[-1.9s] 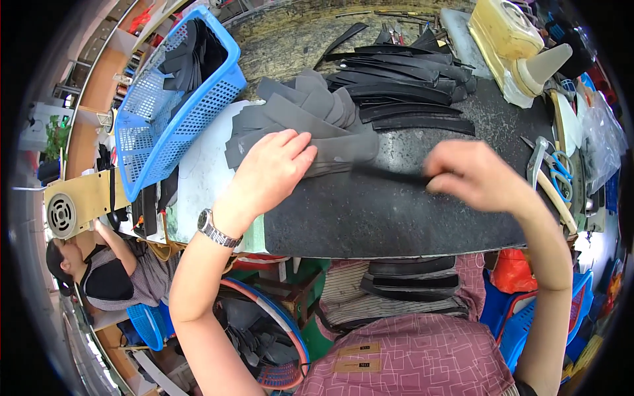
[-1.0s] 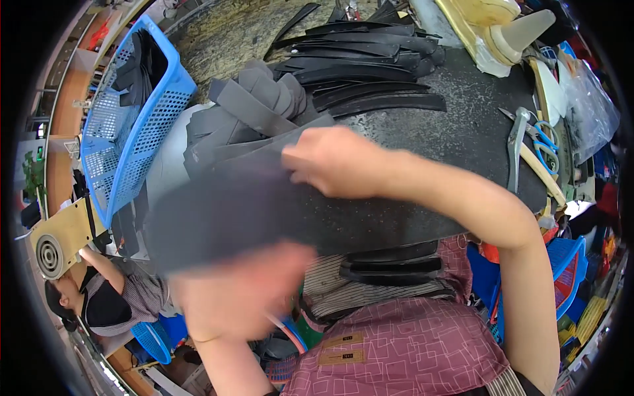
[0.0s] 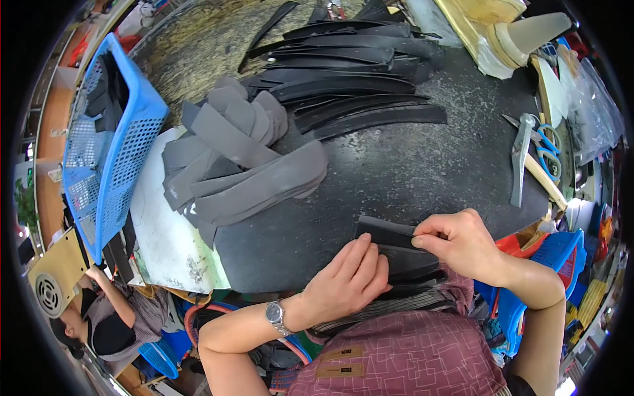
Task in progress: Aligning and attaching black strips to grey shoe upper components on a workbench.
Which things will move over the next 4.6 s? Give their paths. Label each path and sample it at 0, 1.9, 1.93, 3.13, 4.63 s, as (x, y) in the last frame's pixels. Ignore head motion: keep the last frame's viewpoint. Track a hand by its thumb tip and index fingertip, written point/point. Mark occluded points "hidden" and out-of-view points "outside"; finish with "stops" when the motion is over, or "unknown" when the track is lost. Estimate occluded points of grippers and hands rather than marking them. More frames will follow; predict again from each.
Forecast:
narrow black strip: (401, 236) (414, 244) (414, 244) (414, 244) hidden
grey shoe upper piece: (263, 183) (309, 203) (340, 207) (395, 185) hidden
narrow black strip: (381, 117) (382, 117) (347, 125) (399, 196) hidden
grey shoe upper piece: hidden (267, 194) (267, 194) (267, 194) (279, 183)
narrow black strip: hidden hidden hidden (359, 107) (347, 209)
left hand: (386, 285)/(384, 254) (190, 272)/(181, 257) (268, 259)/(263, 236) (393, 263)/(386, 207) (274, 214)/(274, 198)
right hand: (418, 242)/(418, 236) (338, 186)/(330, 171) (353, 157)/(348, 141) (427, 190)/(429, 184) (360, 204)/(345, 195)

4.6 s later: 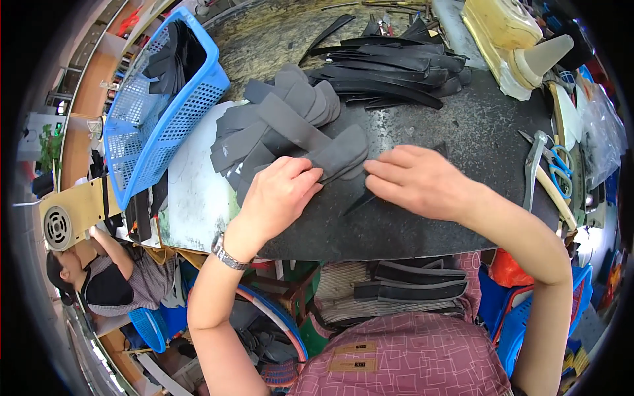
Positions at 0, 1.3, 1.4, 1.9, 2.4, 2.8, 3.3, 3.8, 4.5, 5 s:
grey shoe upper piece: (327, 156) (416, 243) (421, 244) (430, 230) (417, 272) (410, 288) hidden hidden hidden hidden
narrow black strip: (381, 188) (411, 232) (411, 232) (426, 235) (416, 276) (410, 283) hidden hidden hidden hidden
grey shoe upper piece: hidden (317, 161) (317, 161) (317, 161) (317, 161) (329, 155) (296, 129) (409, 222) (417, 217) (434, 244)
narrow black strip: hidden hidden hidden hidden hidden (388, 71) (319, 181) (418, 237) (416, 227) (434, 239)
left hand: (315, 187)/(319, 171) (401, 276)/(416, 261) (402, 274)/(415, 257) (415, 275)/(439, 230) (399, 300)/(414, 285) (321, 177)/(323, 159) (289, 187)/(294, 166) (404, 271)/(402, 249) (405, 270)/(408, 229) (394, 274)/(400, 259)
right hand: (393, 187)/(381, 176) (423, 234)/(425, 231) (422, 234)/(424, 230) (459, 238)/(469, 227) (403, 124)/(404, 105) (424, 96)/(420, 82) (352, 184)/(347, 174) (437, 235)/(439, 230) (425, 228)/(436, 221) (435, 163)/(452, 141)

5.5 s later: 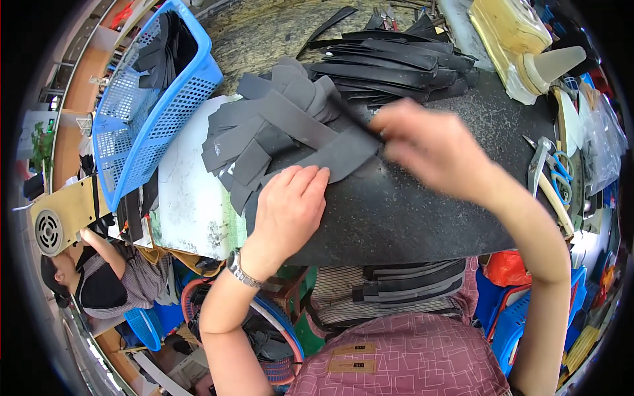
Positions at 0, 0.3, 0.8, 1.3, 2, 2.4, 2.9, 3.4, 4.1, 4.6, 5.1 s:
grey shoe upper piece: (408, 292) (408, 292) hidden hidden hidden hidden (416, 277) (456, 262) (451, 242) (448, 235) (451, 236)
narrow black strip: (408, 288) (408, 288) hidden hidden hidden hidden (416, 272) (455, 255) (455, 231) (447, 241) (451, 242)
grey shoe upper piece: (332, 163) (340, 149) (406, 251) (404, 243) (415, 236) (425, 237) (412, 295) (426, 305) hidden hidden hidden
narrow black strip: (362, 121) (388, 159) (416, 237) (400, 248) (416, 241) (431, 235) (420, 293) (436, 303) hidden hidden hidden
left hand: (320, 188)/(327, 170) (317, 177)/(327, 159) (406, 286)/(411, 264) (384, 287)/(400, 270) (413, 278)/(430, 244) (402, 260)/(430, 237) (397, 304)/(414, 295) (403, 313)/(419, 301) (441, 264)/(451, 233) (439, 260)/(451, 238) (442, 267)/(458, 243)
right hand: (389, 153)/(378, 137) (333, 187)/(334, 179) (443, 239)/(434, 226) (419, 249)/(419, 244) (451, 236)/(458, 224) (485, 224)/(501, 215) (460, 272)/(463, 268) (501, 236)/(501, 230) (495, 221)/(502, 209) (487, 231)/(497, 228) (493, 235)/(490, 230)

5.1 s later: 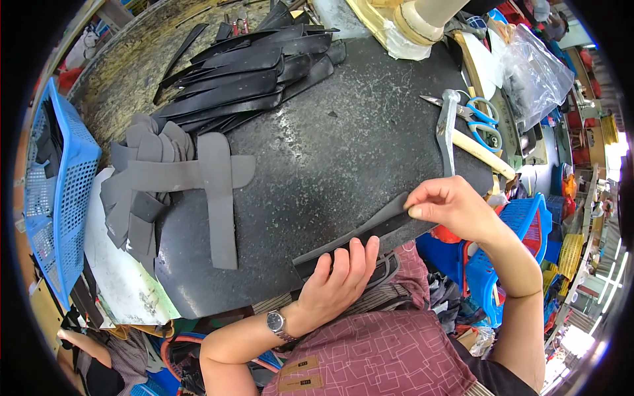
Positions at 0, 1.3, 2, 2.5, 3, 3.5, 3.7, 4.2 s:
grey shoe upper piece: (362, 234) (341, 297) hidden hidden hidden hidden hidden hidden
narrow black strip: (365, 240) (340, 293) hidden hidden hidden hidden hidden hidden
grey shoe upper piece: (219, 200) (248, 219) (312, 249) (317, 244) (331, 249) (335, 300) (335, 300) hidden
narrow black strip: hidden (185, 103) (309, 264) (318, 254) (329, 242) (334, 297) (334, 297) hidden
grey shoe upper piece: (190, 175) (190, 175) (190, 175) (190, 175) (190, 175) (190, 175) (208, 187) (326, 240)
narrow black strip: hidden hidden hidden hidden hidden hidden (208, 69) (294, 198)
left hand: (364, 266)/(372, 238) (242, 252)/(235, 231) (321, 298)/(311, 280) (330, 298)/(318, 273) (319, 275)/(328, 245) (248, 250)/(253, 225) (195, 203)/(199, 178) (331, 286)/(326, 264)
right hand: (409, 218)/(406, 213) (220, 87)/(217, 77) (336, 255)/(336, 247) (363, 236)/(362, 222) (379, 217)/(396, 185) (236, 81)/(241, 66) (231, 76)/(239, 66) (345, 208)/(339, 191)

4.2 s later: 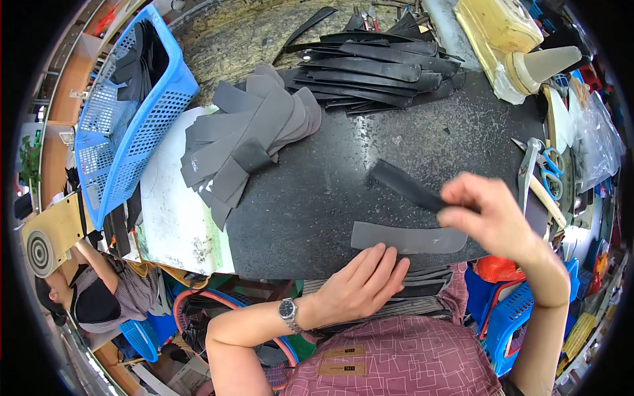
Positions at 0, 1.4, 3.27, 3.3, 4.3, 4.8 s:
grey shoe upper piece: (408, 239) (404, 236) (403, 285) (403, 285) (403, 285) hidden
narrow black strip: (414, 190) (401, 247) (403, 280) (403, 280) (403, 280) hidden
grey shoe upper piece with white mark: hidden hidden (225, 156) (225, 156) (237, 124) (412, 238)
narrow black strip: hidden hidden (293, 199) (291, 202) (282, 202) (423, 196)
left hand: (398, 283)/(402, 260) (390, 282)/(408, 240) (259, 163)/(255, 156) (261, 164)/(259, 155) (211, 150)/(210, 141) (414, 285)/(426, 267)
right hand: (444, 213)/(442, 196) (441, 243)/(446, 234) (321, 166)/(314, 156) (321, 167)/(314, 157) (315, 174)/(308, 165) (460, 198)/(456, 190)

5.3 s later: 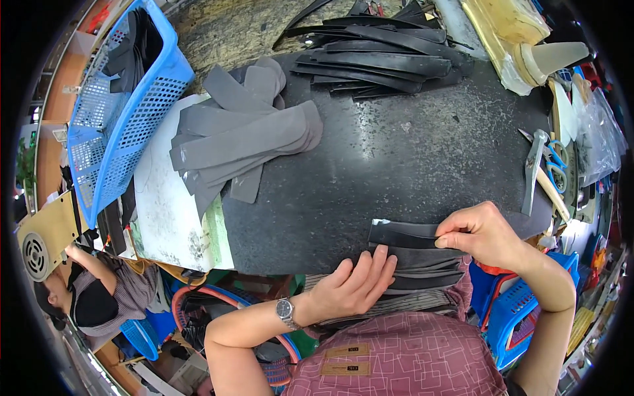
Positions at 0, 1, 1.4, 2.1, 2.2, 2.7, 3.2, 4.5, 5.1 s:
grey shoe upper piece with white mark: (411, 228) (424, 243) (413, 284) (412, 283) (412, 283) hidden hidden hidden hidden
narrow black strip: (411, 239) (428, 235) (415, 282) (412, 278) (412, 278) hidden hidden hidden hidden
grey shoe upper piece: (243, 139) (243, 139) (243, 139) (209, 102) (248, 128) (406, 241) (409, 247) (415, 287) (415, 287)
narrow black strip: hidden hidden (380, 47) (286, 188) (294, 170) (409, 231) (404, 230) (415, 281) (415, 281)
grey shoe upper piece: hidden hidden hidden hidden (247, 119) (247, 119) (247, 119) (250, 120) (204, 119)
narrow black strip: hidden hidden hidden hidden hidden hidden hidden (362, 48) (265, 174)
left hand: (387, 277)/(389, 256) (385, 261)/(407, 237) (377, 292)/(394, 281) (198, 138)/(193, 124) (265, 204)/(270, 178) (391, 271)/(387, 248) (389, 278)/(388, 247) (254, 138)/(260, 113) (257, 175)/(256, 142)
right hand: (439, 242)/(438, 236) (469, 235)/(492, 213) (407, 70)/(418, 57) (326, 165)/(324, 158) (332, 155)/(329, 145) (434, 236)/(430, 234) (420, 234)/(420, 230) (386, 65)/(394, 61) (302, 164)/(298, 150)

